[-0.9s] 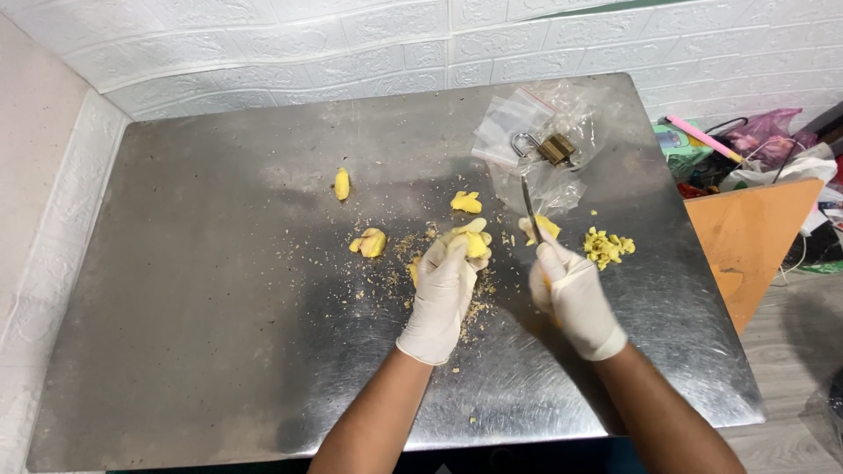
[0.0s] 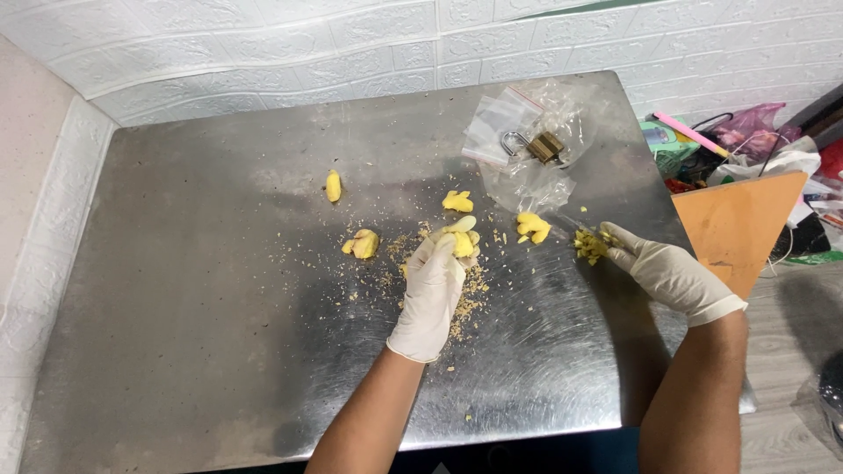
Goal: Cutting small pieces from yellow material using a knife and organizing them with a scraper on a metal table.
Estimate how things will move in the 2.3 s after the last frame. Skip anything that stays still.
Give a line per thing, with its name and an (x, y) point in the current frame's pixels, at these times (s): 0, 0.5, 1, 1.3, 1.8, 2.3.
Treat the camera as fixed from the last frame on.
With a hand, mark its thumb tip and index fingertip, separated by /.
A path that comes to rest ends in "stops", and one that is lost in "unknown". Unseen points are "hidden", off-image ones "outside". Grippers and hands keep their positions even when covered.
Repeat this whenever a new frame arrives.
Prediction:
small knife: (582, 228) (582, 227) (584, 227) (590, 228) (583, 228) (583, 210)
right hand: (609, 250)/(603, 225) (614, 256)/(600, 227) (611, 259)/(598, 225) (613, 255)/(601, 227) (601, 251)/(591, 230) (597, 234)/(597, 193)

